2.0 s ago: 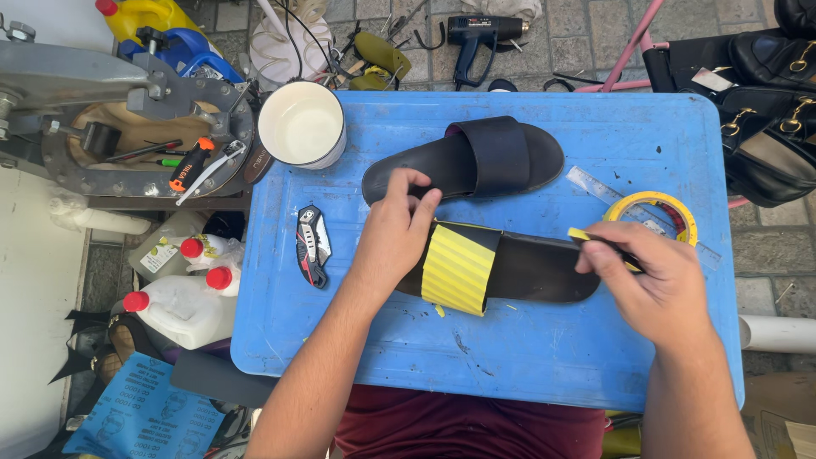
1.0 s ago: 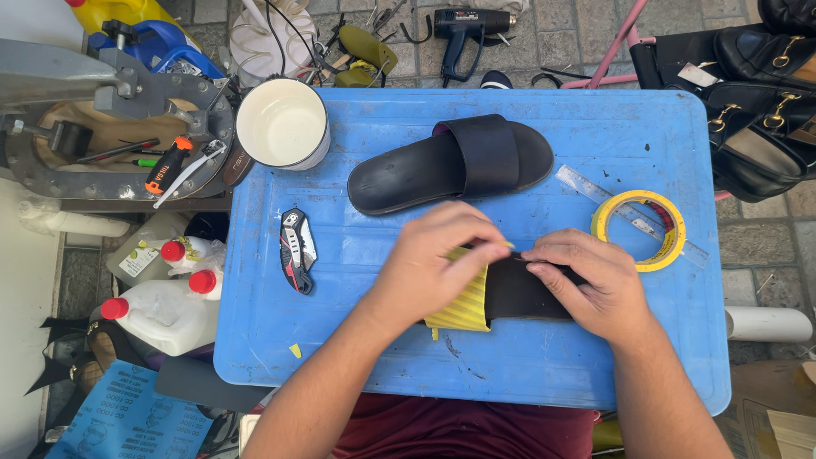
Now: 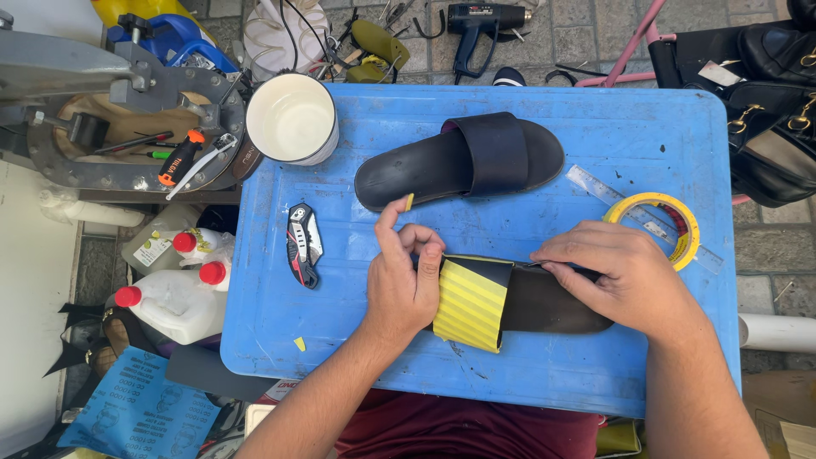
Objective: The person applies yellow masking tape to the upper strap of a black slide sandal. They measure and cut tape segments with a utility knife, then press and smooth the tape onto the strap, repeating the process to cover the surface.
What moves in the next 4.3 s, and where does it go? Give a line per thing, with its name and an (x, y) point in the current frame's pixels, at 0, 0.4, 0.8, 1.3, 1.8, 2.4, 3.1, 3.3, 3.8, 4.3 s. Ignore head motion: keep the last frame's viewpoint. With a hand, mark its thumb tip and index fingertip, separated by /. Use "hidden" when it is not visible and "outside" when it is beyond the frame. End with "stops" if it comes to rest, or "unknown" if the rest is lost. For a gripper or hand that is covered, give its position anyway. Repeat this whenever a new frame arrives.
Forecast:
black slide sandal with yellow-taped strap: (505, 296) (506, 280) (505, 281) (505, 283) (504, 285) (499, 282) (503, 286) (501, 286) (495, 281) (490, 268)
black thread snips: (561, 266) hidden hidden hidden (541, 269) (549, 280) (559, 294) (551, 303) (551, 304) (557, 311)
small scrap of yellow tape: (409, 201) (391, 199) (389, 205) (387, 203) (385, 198) (376, 197) (383, 197) (381, 199) (369, 195) (340, 215)
left hand: (436, 240)/(403, 201) (429, 239)/(389, 196) (428, 241)/(387, 201) (426, 239)/(386, 200) (427, 236)/(383, 195) (422, 232)/(375, 194) (434, 238)/(376, 192) (432, 236)/(377, 192) (420, 230)/(364, 192) (403, 249)/(338, 209)
right hand: (552, 268)/(541, 258) (566, 270)/(544, 249) (560, 277)/(540, 254) (553, 276)/(532, 255) (559, 268)/(539, 256) (555, 270)/(532, 251) (533, 272)/(524, 265) (525, 278)/(522, 270) (522, 271)/(525, 262) (538, 263)/(553, 227)

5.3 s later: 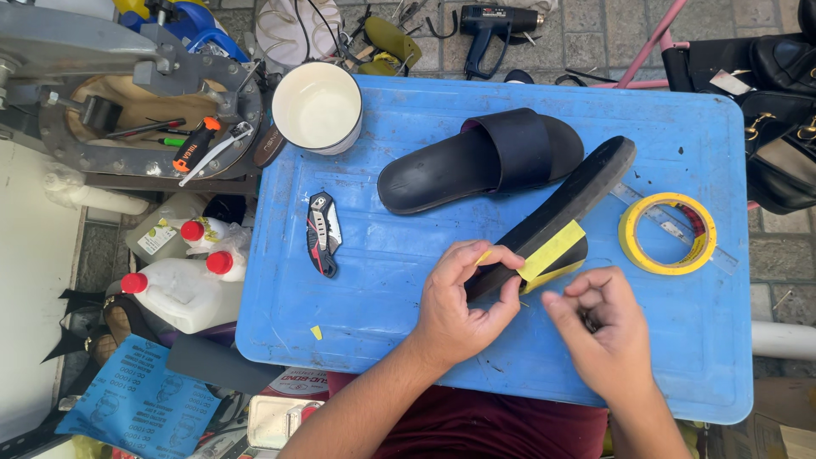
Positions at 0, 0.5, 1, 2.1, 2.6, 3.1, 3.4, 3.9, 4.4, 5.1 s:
black slide sandal with yellow-taped strap: (551, 223) (548, 223) (552, 222) (550, 225) (550, 227) (549, 227) (549, 227) (550, 227) (544, 221) (557, 205)
black thread snips: (587, 319) (560, 346) (574, 333) (558, 322) (558, 322) (557, 319) (554, 319) (552, 319) (568, 291) (589, 275)
small scrap of yellow tape: (483, 256) (493, 272) (507, 290) (495, 320) (487, 322) (481, 322) (479, 320) (469, 312) (450, 246) (490, 247)
left hand: (517, 282)/(482, 239) (511, 278)/(500, 255) (514, 284)/(511, 272) (519, 283)/(488, 304) (521, 282)/(483, 303) (522, 282)/(485, 300) (518, 283)/(475, 306) (511, 283)/(471, 293) (490, 291)/(458, 244) (522, 290)/(488, 237)
right hand: (547, 305)/(570, 289) (566, 335)/(547, 317) (584, 311)/(569, 310) (562, 307)/(552, 302) (561, 305)/(553, 302) (561, 301)/(552, 298) (557, 299)/(549, 298) (556, 306)/(548, 298) (522, 291)/(572, 264) (553, 264)/(568, 236)

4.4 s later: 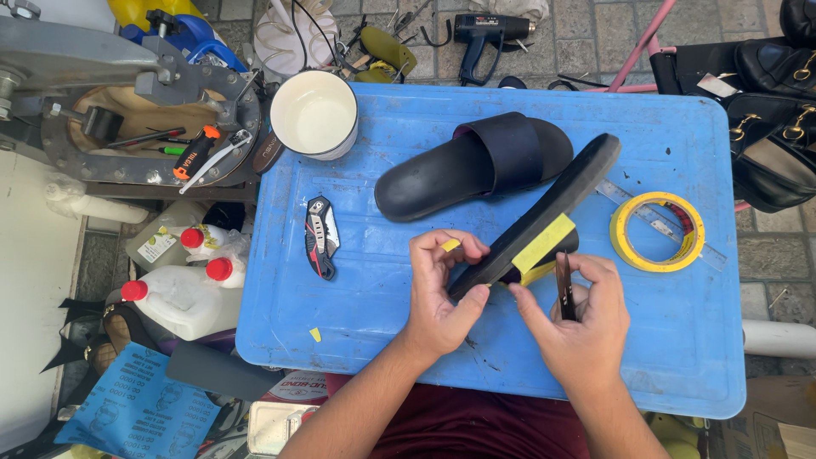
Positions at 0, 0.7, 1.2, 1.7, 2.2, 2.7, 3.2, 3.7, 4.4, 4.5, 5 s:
black slide sandal with yellow-taped strap: (541, 219) (554, 205) stops
black thread snips: (565, 288) (586, 272) (579, 287) (600, 271) (587, 269) (585, 261) (601, 266) (577, 264) (587, 283) (589, 283) (583, 278)
small scrap of yellow tape: (450, 245) (489, 245) (489, 248) (491, 253) (500, 264) (505, 269) (499, 269) (509, 282) (494, 272) (497, 272) (500, 276)
left hand: (490, 288)/(458, 243) (520, 288)/(487, 235) (521, 288)/(489, 239) (521, 285)/(490, 244) (526, 287)/(498, 251) (527, 293)/(502, 259) (526, 289)/(498, 255) (531, 295)/(502, 269) (525, 291)/(494, 261) (525, 291)/(496, 261) (528, 292)/(499, 267)
right hand: (521, 288)/(569, 261) (550, 263)/(564, 234) (553, 268)/(551, 244) (567, 245)/(571, 236) (554, 255)/(565, 237) (555, 257)/(570, 238) (559, 249)/(572, 235) (558, 264)/(573, 246) (569, 278)/(582, 261) (567, 277)/(579, 257) (569, 273)/(578, 253)

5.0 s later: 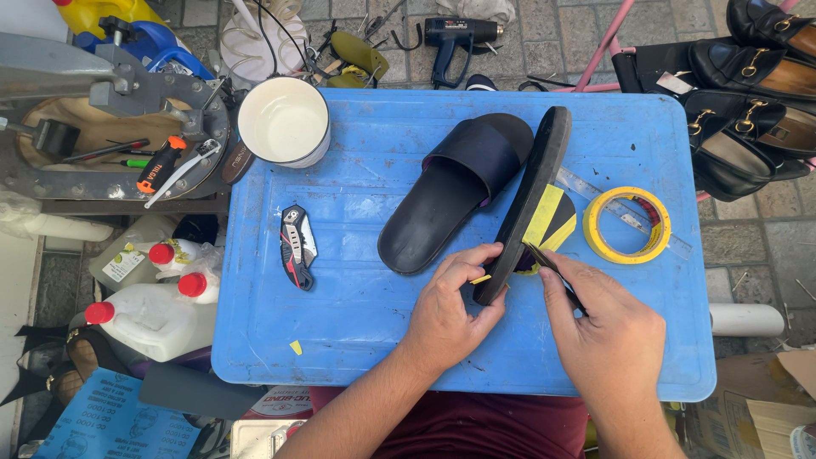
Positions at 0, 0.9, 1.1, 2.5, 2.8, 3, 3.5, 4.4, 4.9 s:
black thread snips: (558, 278) (561, 295) (562, 292) (567, 292) (572, 291) (576, 287) (573, 291) (570, 286) (562, 269)
small scrap of yellow tape: (479, 279) (501, 291) (502, 294) (502, 295) (502, 295) (503, 294) (491, 287) (494, 293) (498, 297)
left hand: (507, 293)/(478, 270) (509, 297)/(493, 281) (508, 298)/(495, 284) (510, 301)/(496, 283) (509, 299)/(495, 283) (508, 298)/(494, 284) (509, 293)/(487, 278) stops
right hand: (545, 273)/(553, 253) (567, 289)/(559, 268) (566, 286)/(559, 268) (554, 294)/(549, 273) (563, 291)/(578, 262) (565, 286)/(573, 266) (556, 288)/(557, 260) (551, 285)/(553, 259) (534, 259)/(542, 240)

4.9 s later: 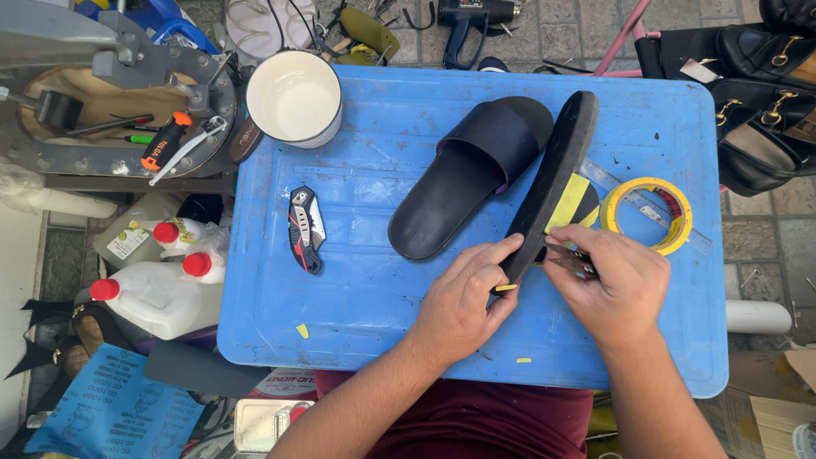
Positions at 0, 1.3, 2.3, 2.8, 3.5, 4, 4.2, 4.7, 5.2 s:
black slide sandal with yellow-taped strap: (556, 194) (515, 218) (530, 218) stops
black thread snips: (576, 261) (621, 251) (675, 243) (642, 269) (616, 249) (659, 268) (726, 300) (717, 290) (732, 302)
roll of yellow masking tape: (646, 217) (646, 217) (646, 217) (646, 217) (646, 217) (649, 213) (645, 225) (640, 272) (664, 267)
small scrap of yellow tape: (506, 287) (445, 315) stops
left hand: (519, 287)/(500, 273) (414, 290)/(423, 269) (499, 242)/(502, 227) (522, 256)/(533, 213) (534, 256)/(538, 208) (505, 226)/(511, 195) (505, 262)/(504, 243) (596, 352)/(580, 271) (630, 309)/(620, 286)
right hand: (547, 249)/(557, 230) (562, 238)/(588, 258) (647, 214)/(639, 242) (582, 239)/(619, 260) (565, 231)/(596, 251) (628, 255)/(666, 276) (652, 270)/(693, 296) (695, 292)/(702, 301) (712, 307)/(717, 316)

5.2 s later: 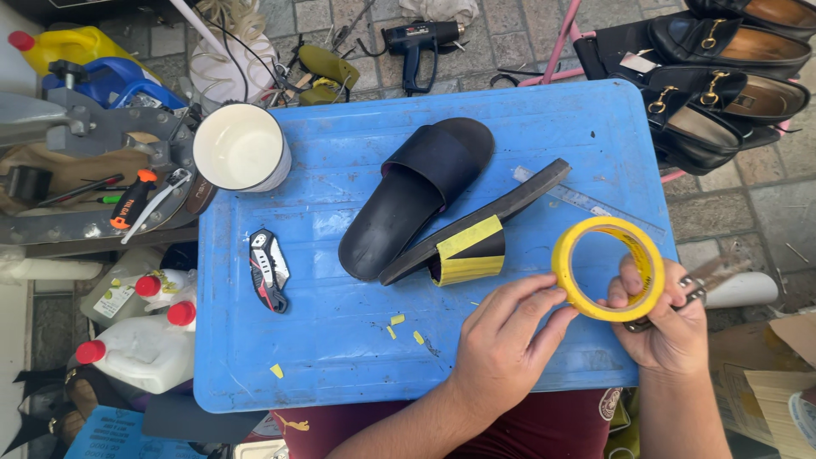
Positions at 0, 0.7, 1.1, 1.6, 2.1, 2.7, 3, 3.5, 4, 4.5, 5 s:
black slide sandal with yellow-taped strap: (474, 232) (474, 232) (474, 232) (474, 223) (488, 242) stops
black thread snips: (682, 293) (669, 284) (707, 235) (668, 199) (686, 219) (667, 199) (663, 223) (652, 213) (650, 215) stops
roll of yellow masking tape: (608, 269) (636, 335) (592, 254) (574, 231) (594, 248) (587, 252) (591, 232) (582, 223) stops
left hand: (572, 316)/(557, 296) (559, 342)/(548, 329) (461, 306)/(448, 301) (438, 274)/(430, 277) (467, 303)/(455, 301) (461, 295)/(452, 297) (461, 292)/(454, 294) (453, 292)/(448, 290) (451, 291)/(444, 292) (451, 290)/(437, 298) (467, 268)/(428, 280)
right hand: (663, 301)/(672, 309) (597, 310)/(615, 293) (600, 214)/(653, 220) (586, 197)/(628, 200) (610, 204)/(644, 209) (577, 225)/(604, 206) (603, 195)/(606, 199) (595, 182)/(596, 198) stops

